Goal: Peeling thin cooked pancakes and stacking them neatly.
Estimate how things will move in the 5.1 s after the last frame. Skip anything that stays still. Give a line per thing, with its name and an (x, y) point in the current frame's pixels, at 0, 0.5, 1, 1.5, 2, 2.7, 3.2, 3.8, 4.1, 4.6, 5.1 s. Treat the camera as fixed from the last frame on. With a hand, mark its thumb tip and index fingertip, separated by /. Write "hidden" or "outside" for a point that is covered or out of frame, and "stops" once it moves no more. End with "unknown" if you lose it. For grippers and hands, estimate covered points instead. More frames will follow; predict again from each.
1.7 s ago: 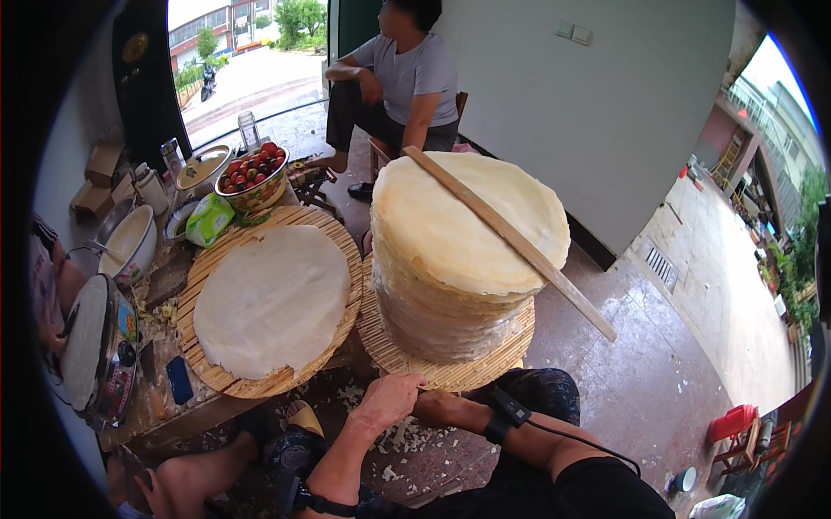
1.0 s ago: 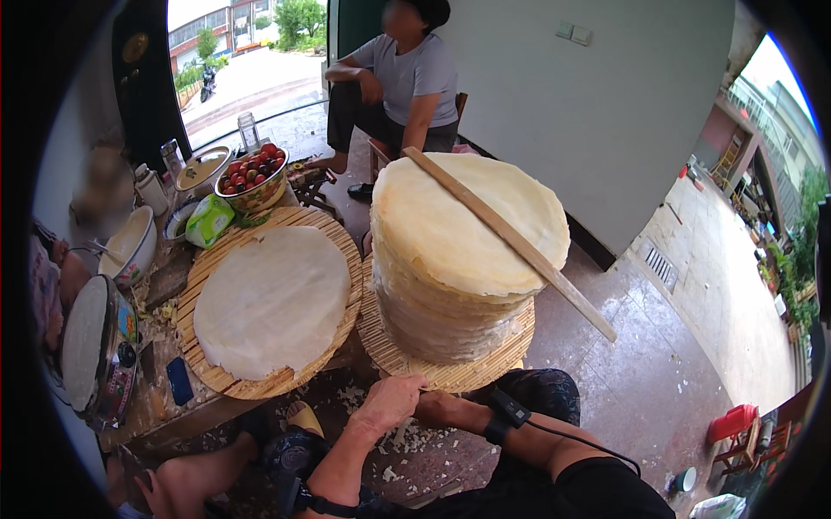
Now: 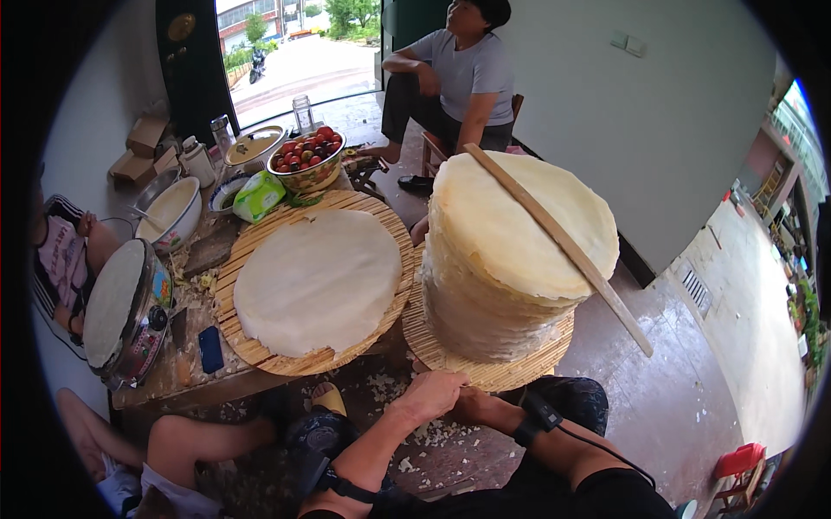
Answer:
left hand: (452, 388)/(459, 384) (455, 387)/(462, 383) (462, 387)/(467, 383) (456, 379)/(466, 370) (445, 367)/(453, 359) (428, 357)/(433, 346) (418, 362)/(421, 352) (406, 346)/(410, 335) (405, 345)/(408, 335) (384, 337)/(387, 327) (350, 318)/(355, 308)
right hand: (446, 409)/(441, 407) (446, 409)/(441, 405) (453, 406)/(445, 402) (457, 408)/(445, 404) (527, 393)/(524, 378) (555, 401)/(559, 391) (557, 384)/(560, 372) (605, 352)/(593, 347) (589, 361)/(593, 353) (583, 370)/(587, 363) (585, 369)/(590, 361)

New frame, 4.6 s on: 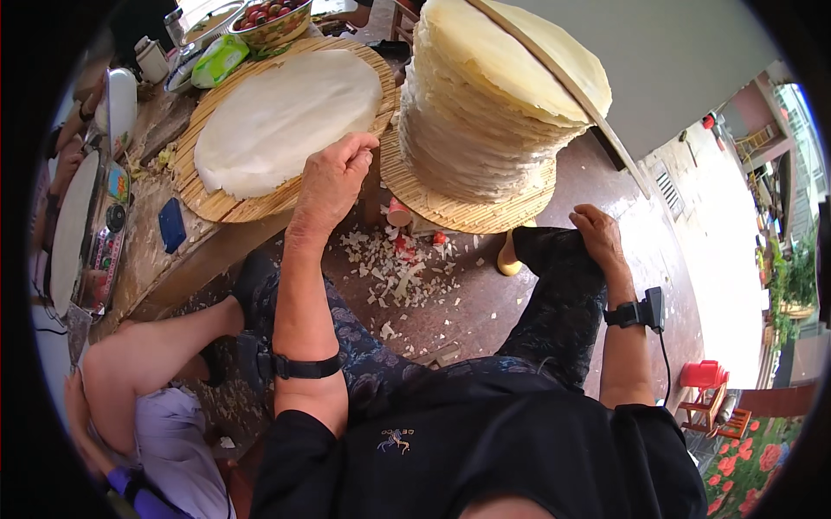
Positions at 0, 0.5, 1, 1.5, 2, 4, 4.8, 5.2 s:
left hand: (369, 152)/(372, 143) (330, 136)/(334, 127) (333, 148)/(339, 140) (339, 147)/(341, 137) (346, 148)/(350, 139) stops

